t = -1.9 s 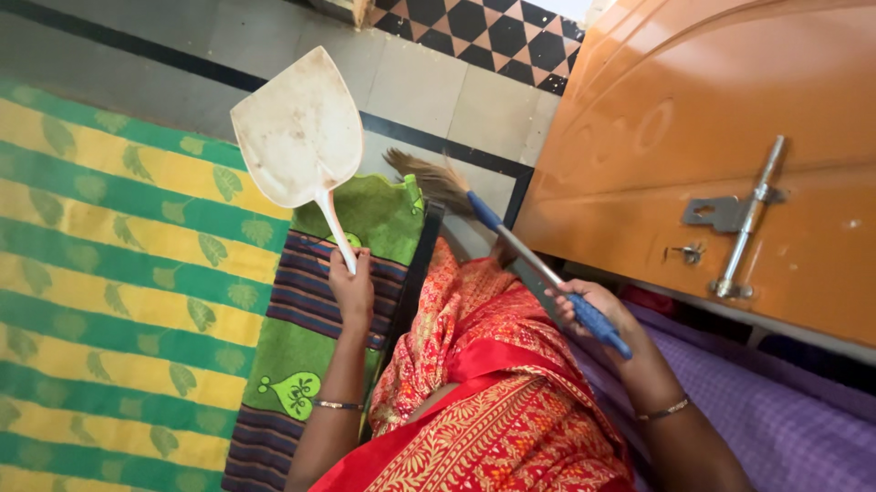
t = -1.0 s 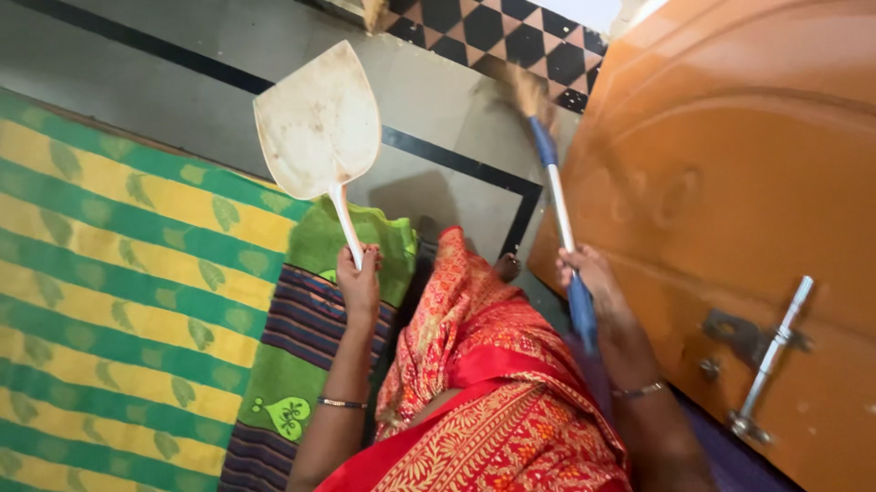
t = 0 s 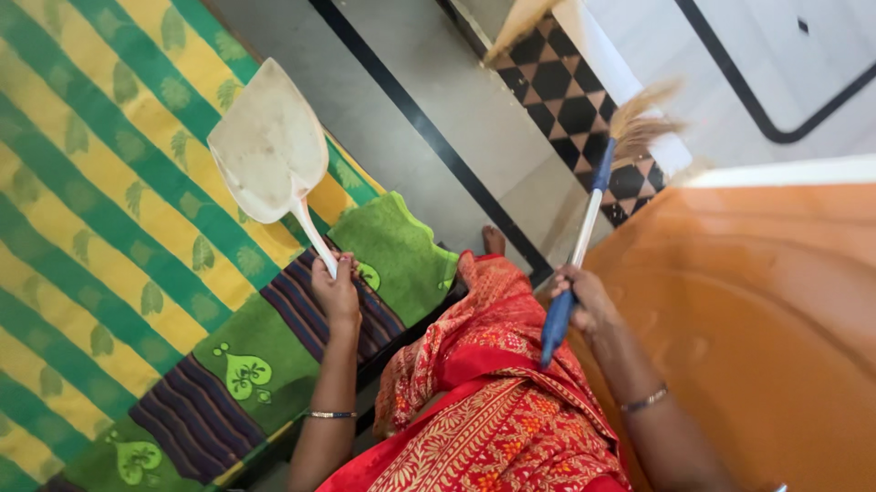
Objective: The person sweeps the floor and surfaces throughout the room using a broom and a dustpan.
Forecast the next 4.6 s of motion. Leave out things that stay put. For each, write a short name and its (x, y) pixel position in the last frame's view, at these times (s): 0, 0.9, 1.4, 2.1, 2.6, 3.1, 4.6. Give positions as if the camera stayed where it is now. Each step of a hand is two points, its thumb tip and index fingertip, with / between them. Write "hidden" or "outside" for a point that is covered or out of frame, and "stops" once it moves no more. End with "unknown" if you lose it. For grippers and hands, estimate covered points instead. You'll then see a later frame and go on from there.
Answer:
white plastic dustpan: (274, 157) (298, 154) (242, 83) outside (71, 21) outside outside
grass broom with blue and steel handle: (593, 208) (534, 140) (419, 146) (325, 16) outside outside outside
left hand: (344, 259)/(339, 257) (395, 233)/(390, 233) (350, 158)/(349, 160) (240, 74)/(244, 83) (206, 72)/(210, 80) outside outside
right hand: (561, 267)/(561, 269) (546, 197)/(551, 197) (479, 156)/(478, 160) (403, 36)/(406, 38) outside outside outside

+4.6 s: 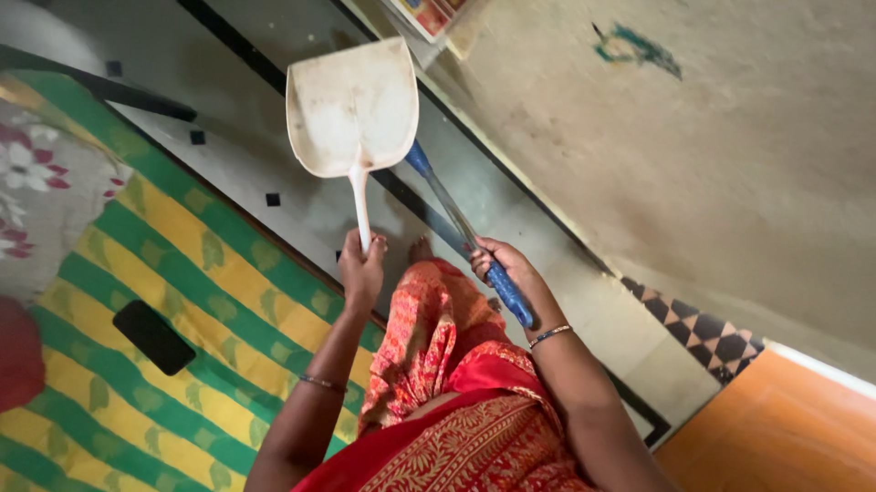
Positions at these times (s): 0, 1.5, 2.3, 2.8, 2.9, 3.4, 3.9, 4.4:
white plastic dustpan: (355, 126) (623, 291) (711, 385) (818, 427) (845, 425) (875, 449) outside outside
grass broom with blue and steel handle: (441, 194) (610, 426) (681, 457) outside outside (741, 459) (672, 465) outside
left hand: (378, 240)/(376, 238) (553, 349)/(546, 340) (635, 395)/(626, 379) (748, 417)/(733, 404) (764, 414)/(756, 406) (808, 420)/(804, 416) (829, 444)/(826, 439) outside
right hand: (476, 237)/(467, 247) outside outside/(629, 486) outside outside (694, 461)/(694, 458) (648, 459)/(645, 456) outside

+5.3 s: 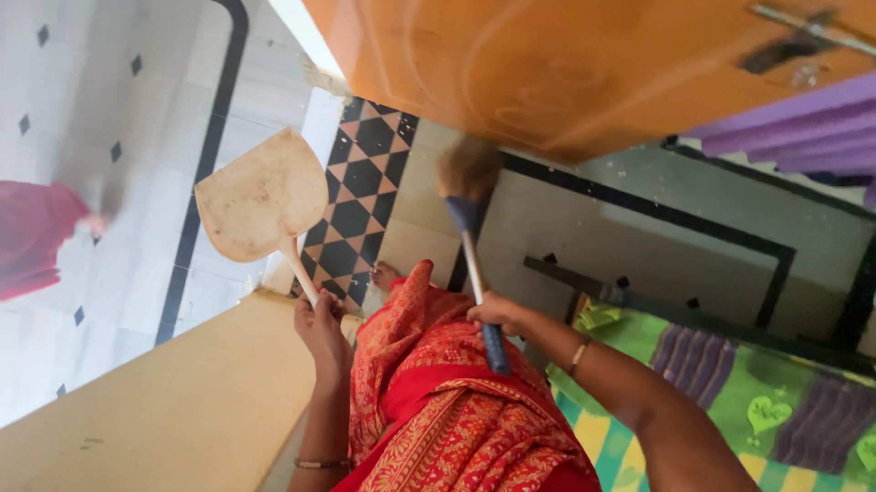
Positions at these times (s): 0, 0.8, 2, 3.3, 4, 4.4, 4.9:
white plastic dustpan: (267, 205) (149, 184) (155, 187) (165, 245) (236, 185) (164, 175) (226, 168)
grass broom with blue and steel handle: (469, 249) (353, 212) (447, 271) (309, 214) (391, 265) (257, 223) (309, 225)
left hand: (324, 292)/(322, 287) (225, 263)/(222, 258) (226, 255)/(226, 252) (258, 261)/(253, 266) (310, 250)/(315, 254) (290, 234)/(279, 229) (335, 231)/(323, 230)
right hand: (468, 314)/(473, 311) (359, 272)/(366, 273) (469, 366)/(479, 361) (367, 285)/(365, 291) (413, 326)/(406, 329) (357, 296)/(352, 281) (541, 405)/(556, 405)

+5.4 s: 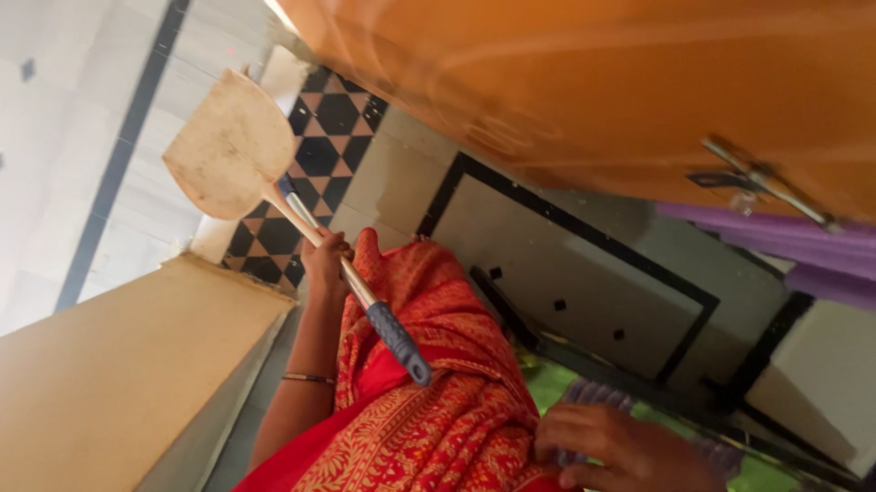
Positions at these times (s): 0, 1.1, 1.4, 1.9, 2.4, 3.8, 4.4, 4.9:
white plastic dustpan: (237, 154) (302, 226) (309, 233) (332, 242) (402, 244) (181, 264) (147, 271) (144, 292)
grass broom with blue and steel handle: (318, 232) (336, 296) (341, 304) (366, 311) (466, 365) (333, 284) (307, 330) (387, 371)
left hand: (342, 235)/(327, 233) (358, 303)/(346, 299) (360, 308)/(348, 303) (388, 314)/(376, 312) (415, 312)/(422, 326) (237, 327)/(241, 332) (205, 337)/(209, 341) (205, 357)/(211, 364)
right hand: (559, 468)/(549, 460) outside outside (482, 449)/(471, 431) (493, 410)/(473, 407) (406, 418)/(403, 373) (327, 401)/(325, 390) (398, 464)/(402, 449)

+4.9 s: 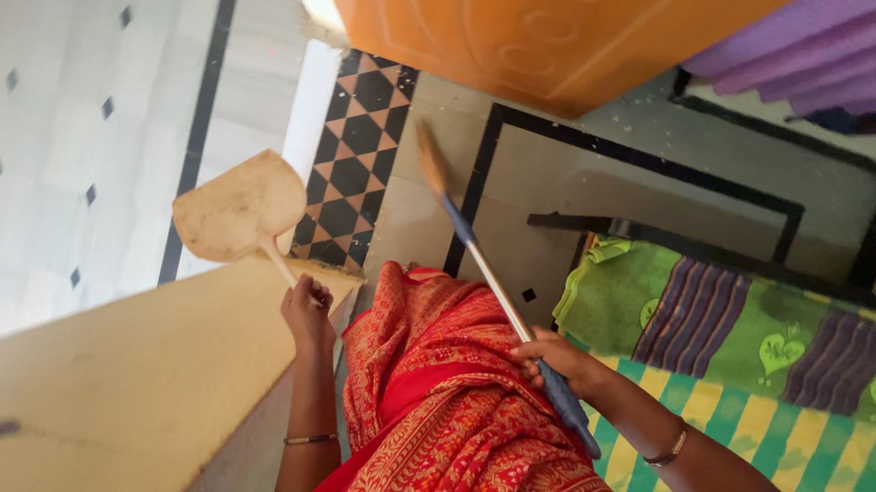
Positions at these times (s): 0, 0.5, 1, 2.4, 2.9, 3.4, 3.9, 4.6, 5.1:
white plastic dustpan: (244, 213) (282, 262) (287, 307) (243, 198) (179, 256) (199, 265) (203, 249) (195, 202) (178, 105)
grass broom with blue and steel handle: (482, 264) (436, 239) (505, 366) (443, 181) (403, 166) (309, 191) (354, 170) (391, 174) (317, 38)
left hand: (305, 277)/(311, 284) (349, 342)/(357, 347) (377, 366)/(385, 367) (327, 271)/(338, 279) (279, 272)/(296, 274) (311, 287)/(321, 285) (311, 272)/(324, 272) (290, 235)/(303, 239) (243, 169)/(257, 177)
right hand: (514, 350)/(513, 342) (500, 308)/(492, 309) (635, 386)/(609, 379) (515, 160)/(511, 155) (533, 147)/(500, 139) (394, 186)/(369, 176) (426, 152)/(424, 154) (489, 148)/(470, 149) (426, 116)/(410, 84)

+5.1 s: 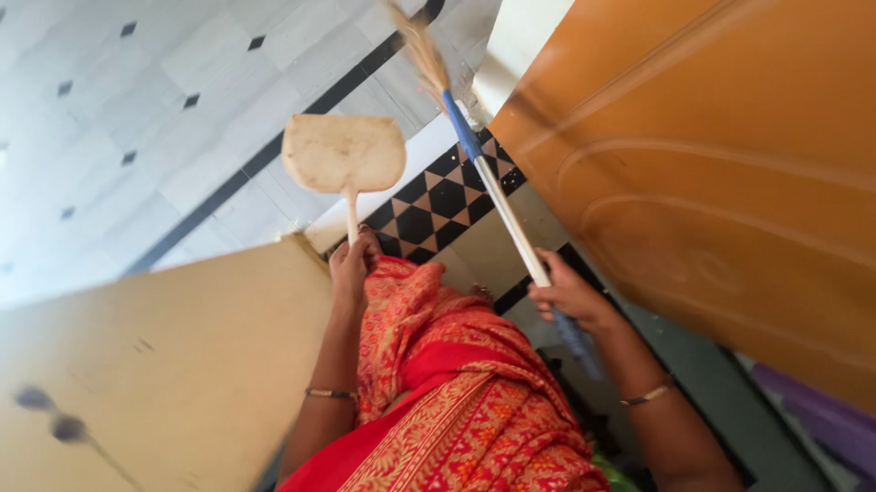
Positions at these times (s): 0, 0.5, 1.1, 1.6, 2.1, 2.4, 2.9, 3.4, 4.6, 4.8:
white plastic dustpan: (345, 161) (296, 61) (216, 61) (176, 70) (233, 42) (235, 44) (156, 52) (114, 107) (140, 164) (122, 159)
grass broom with blue and steel handle: (487, 178) (517, 310) (421, 200) (487, 271) (441, 286) (365, 147) (405, 211) (411, 83) (454, 100) (420, 186)
left hand: (361, 239)/(367, 251) (315, 148)/(318, 161) (257, 146)/(264, 157) (222, 143)/(230, 157) (255, 125)/(260, 137) (255, 132)/(262, 142) (209, 130)/(219, 138) (195, 164)/(208, 174) (219, 205)/(228, 208) (209, 201)/(219, 202)
right hand: (534, 300)/(535, 257) (517, 433)/(529, 421) (426, 286)/(440, 265) (488, 400)/(504, 385) (442, 348)/(444, 344) (388, 261)/(393, 251) (421, 270)/(420, 269) (462, 151)/(451, 155) (542, 156)/(552, 149) (521, 178)/(523, 166)

